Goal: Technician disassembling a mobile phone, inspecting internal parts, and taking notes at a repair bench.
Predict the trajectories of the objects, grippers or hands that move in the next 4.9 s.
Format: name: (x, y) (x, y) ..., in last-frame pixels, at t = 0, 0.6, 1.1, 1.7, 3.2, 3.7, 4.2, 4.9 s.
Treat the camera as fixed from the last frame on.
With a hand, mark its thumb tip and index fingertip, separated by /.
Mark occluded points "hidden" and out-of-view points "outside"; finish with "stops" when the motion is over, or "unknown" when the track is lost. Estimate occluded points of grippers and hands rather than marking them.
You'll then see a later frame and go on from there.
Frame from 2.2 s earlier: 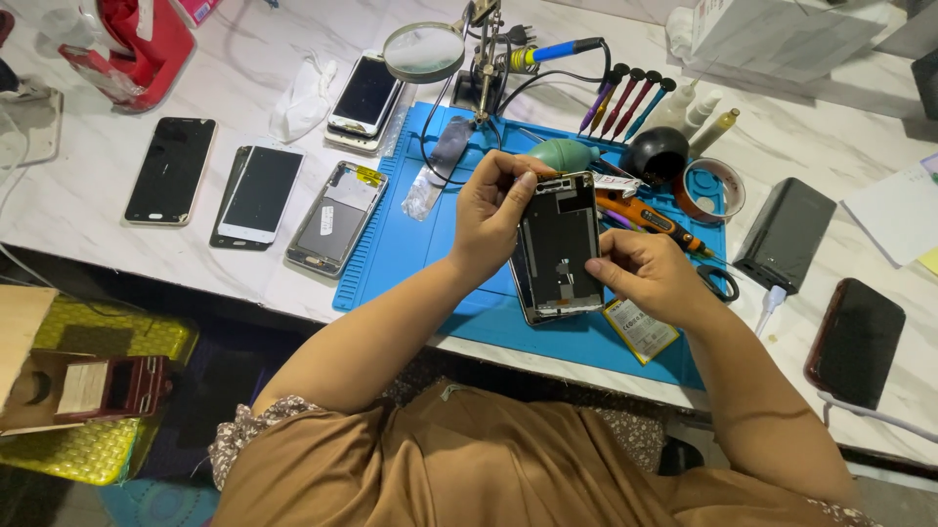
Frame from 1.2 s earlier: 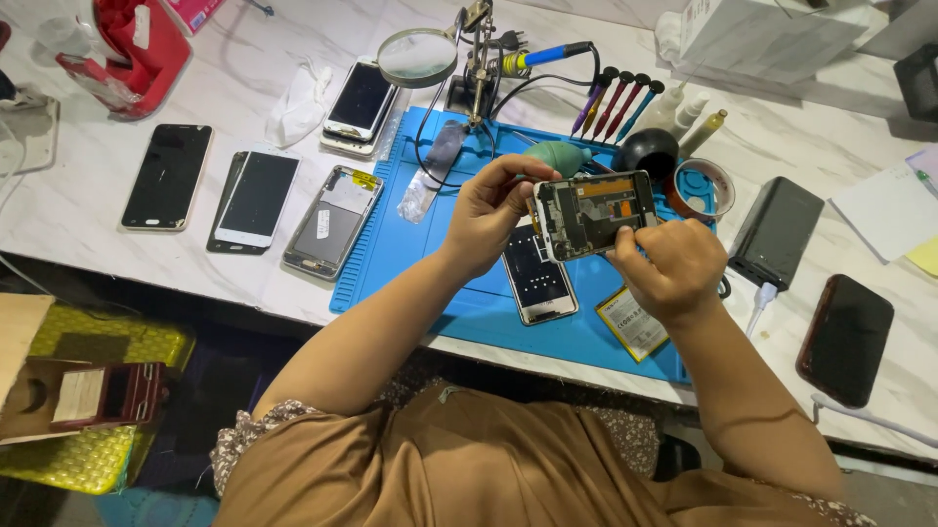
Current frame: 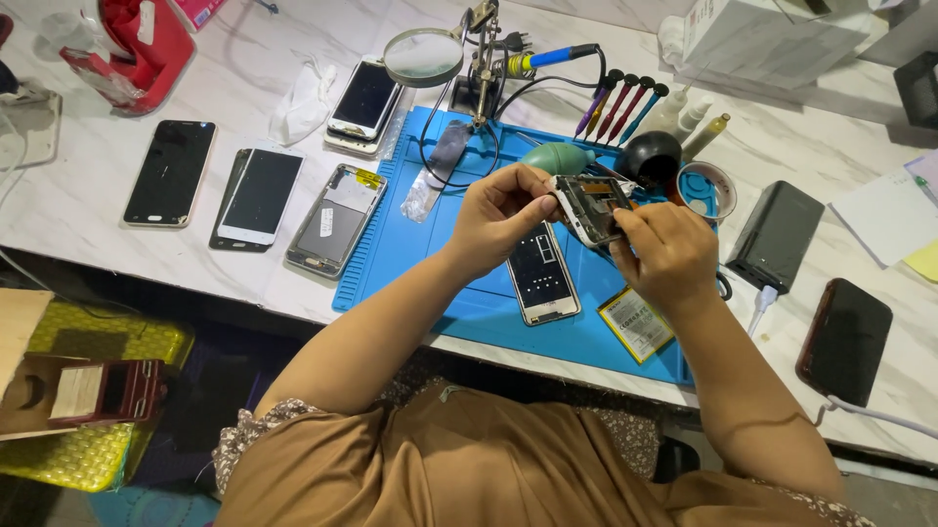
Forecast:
black phone display assembly: (598, 209) (575, 216) (575, 210) (581, 215) (574, 229) (583, 232) (580, 240) (585, 249)
left hand: (559, 202)/(554, 205) (548, 187)/(544, 195) (538, 174)/(550, 194) (543, 175)/(559, 203) (551, 187)/(547, 211) (554, 192)/(545, 183) (550, 187)/(549, 183) (545, 178)/(539, 190)
right hand: (620, 215)/(619, 216) (593, 234)/(601, 232) (602, 227)/(610, 234) (598, 230)/(612, 244) (587, 247)/(603, 273) (601, 245)/(589, 249) (598, 251)/(585, 244) (601, 259)/(586, 252)

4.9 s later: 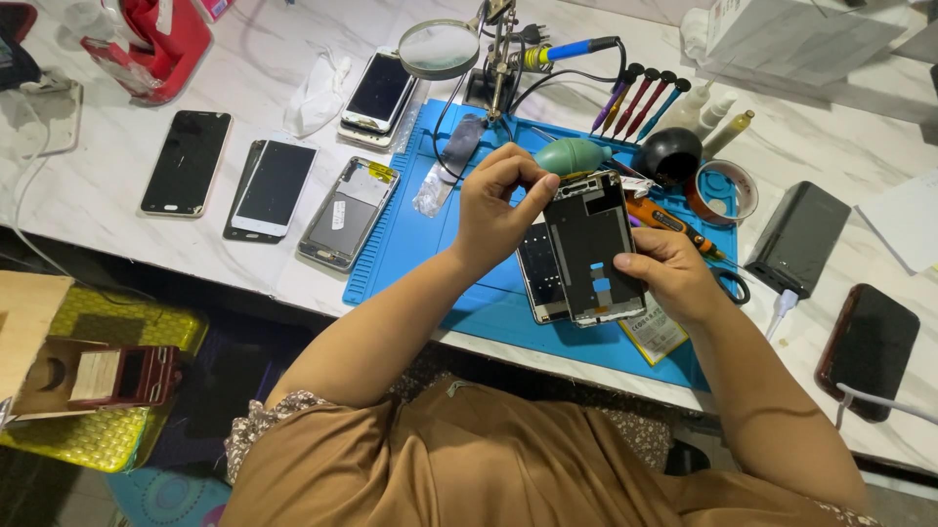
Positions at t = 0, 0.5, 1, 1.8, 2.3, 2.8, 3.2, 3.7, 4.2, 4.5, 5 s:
black phone display assembly: (594, 247) (598, 244) (597, 241) (588, 274) (593, 294) (584, 298) (585, 298) (589, 296) (595, 293) (594, 296) (588, 290)
left hand: (554, 174)/(548, 187) (565, 190)/(564, 182) (566, 193)/(567, 180) (581, 212)/(580, 204) (597, 232)/(598, 226) (592, 237)/(591, 230) (591, 235)/(587, 232) (592, 232)/(587, 230) (593, 227)/(590, 226) (592, 222)/(590, 225) (589, 223)/(589, 235)
right hand: (610, 257)/(595, 250) (616, 253)/(599, 249) (610, 252)/(594, 248) (612, 238)/(601, 233) (621, 230)/(613, 233) (611, 233)/(604, 237) (610, 233)/(605, 239) (625, 224)/(607, 234) (633, 221)/(610, 228) (610, 228)/(603, 237) (608, 227)/(604, 231)

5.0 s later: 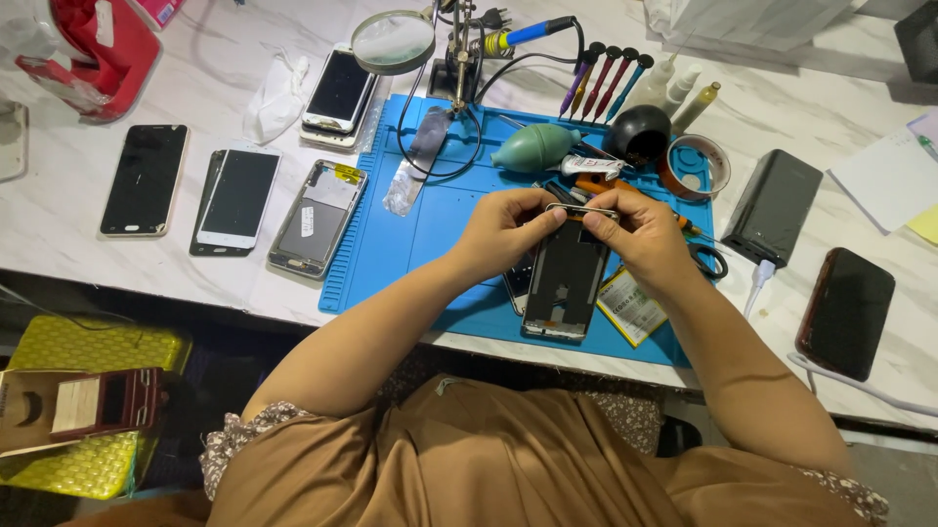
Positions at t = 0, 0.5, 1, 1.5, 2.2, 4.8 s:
black phone display assembly: (566, 278) (559, 275) (566, 278) (593, 264) (596, 254) (856, 126)
red tape dispenser: (92, 54) (92, 54) (92, 54) (92, 54) (106, 49) (243, 67)
left hand: (561, 210)/(562, 222) (561, 215)/(557, 226) (567, 220)/(565, 226) (250, 80)/(207, 17) (128, 88)/(89, 81) (253, 101)/(216, 71)
right hand: (580, 212)/(577, 217) (574, 223)/(575, 230) (568, 219)/(569, 238) (616, 204)/(615, 218) (621, 199)/(619, 214) outside/(937, 112)

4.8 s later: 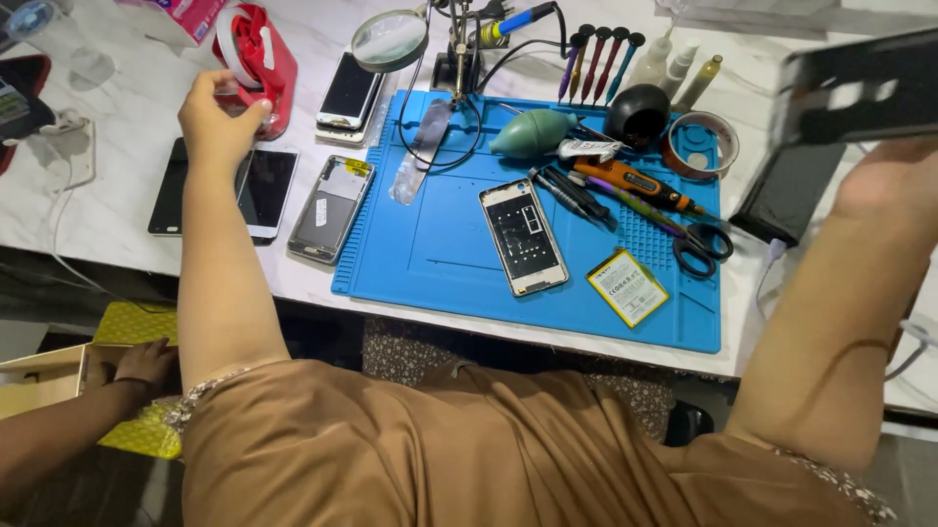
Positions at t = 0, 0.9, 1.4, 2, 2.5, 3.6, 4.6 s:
black phone display assembly: (862, 91) (609, 242) (594, 247) (583, 252) (581, 255) (582, 256) (553, 266)
red tape dispenser: (255, 73) (288, 80) stops
left hand: (265, 103)/(231, 79) (261, 91)/(256, 93) (234, 99)/(237, 108) (251, 112)/(239, 128) (260, 115)/(246, 133) (588, 228)/(578, 226) (577, 229)/(568, 224)
right hand: outside (627, 186)/(627, 195) (603, 193)/(601, 200) (598, 198)/(595, 203) (587, 197)/(590, 212) (610, 187)/(595, 213) (607, 211)/(594, 208)

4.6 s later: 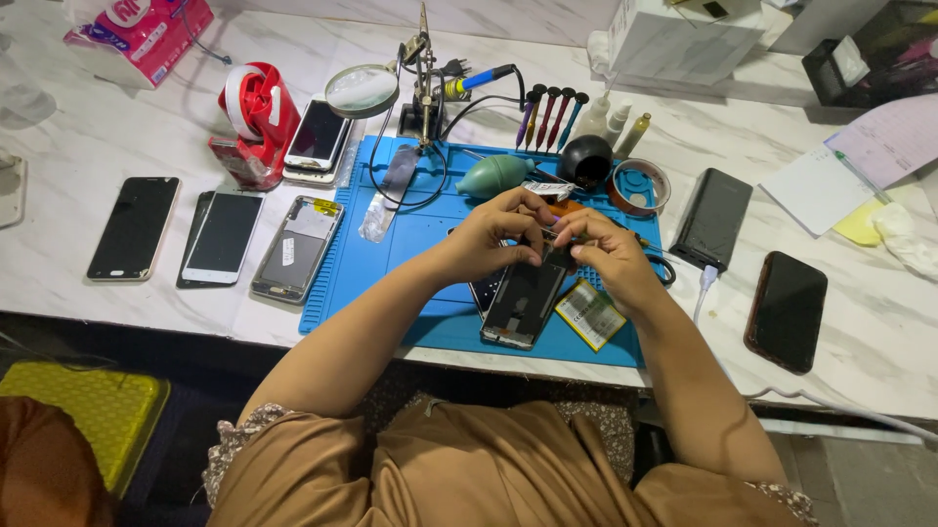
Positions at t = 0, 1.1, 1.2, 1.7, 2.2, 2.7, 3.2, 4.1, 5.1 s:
black phone display assembly: (526, 296) (538, 285) (540, 281) (539, 279) (538, 279) (536, 278) (539, 283) (520, 273) (504, 247)
open paper notepad: (850, 167) (850, 167) (850, 167) (850, 167) (850, 167) (850, 167) (850, 167) (850, 167) (869, 153)
left hand: (548, 261)/(539, 256) (531, 231)/(540, 207) (527, 231)/(537, 206) (509, 223)/(533, 211) (524, 216)/(534, 211) (523, 220)/(529, 213) (532, 224)/(537, 214) (522, 217)/(524, 203) (503, 196)/(497, 189)
right hand: (571, 245)/(560, 242) (563, 224)/(559, 231) (568, 219)/(560, 227) (556, 224)/(549, 230) (555, 225)/(550, 231) (552, 225)/(552, 231) (554, 225)/(567, 239) (566, 317)/(565, 272) (756, 183)/(775, 165)

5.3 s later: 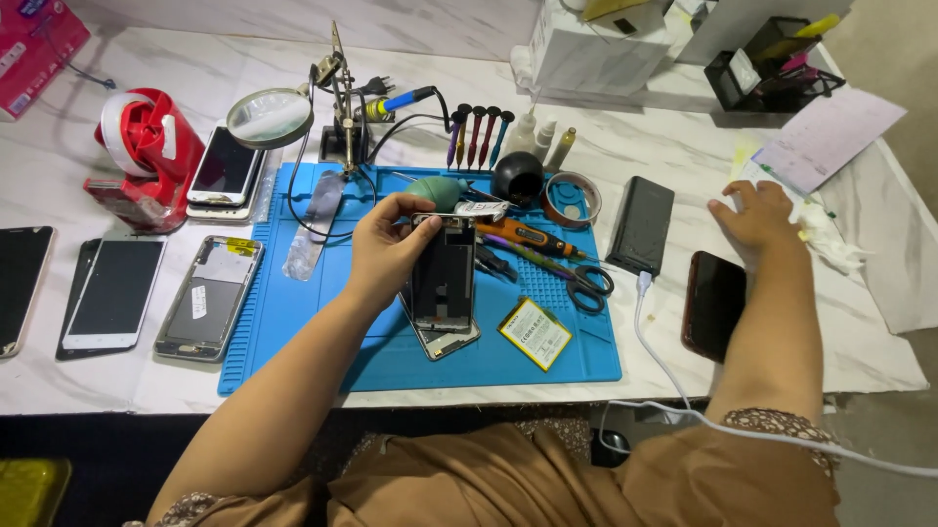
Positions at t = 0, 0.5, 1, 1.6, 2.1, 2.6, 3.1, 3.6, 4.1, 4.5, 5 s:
black phone display assembly: (443, 274) (442, 262) (445, 259) (441, 255) stops
smartphone in dark red case: (712, 305) (712, 305) (705, 286) (704, 295) stops
open paper notepad: (791, 164) (787, 207) stops
clear pen with green ends: (779, 205) (779, 205) (779, 205) (779, 205) (807, 199) (801, 220) (845, 191) (847, 207) (827, 210) (780, 231) (845, 197)
left hand: (438, 220)/(433, 214) (438, 209)/(429, 202) (434, 207)/(426, 193) (431, 204)/(421, 189) stops
right hand: (715, 202)/(725, 197) (736, 266)/(760, 261) (683, 313)/(728, 278) (719, 277)/(749, 232) (743, 212)/(777, 206) (800, 235)/(788, 223) (829, 208)/(826, 210) (789, 215)/(804, 215) (786, 220)/(792, 220) (805, 245)/(786, 231) (818, 213)/(824, 213)

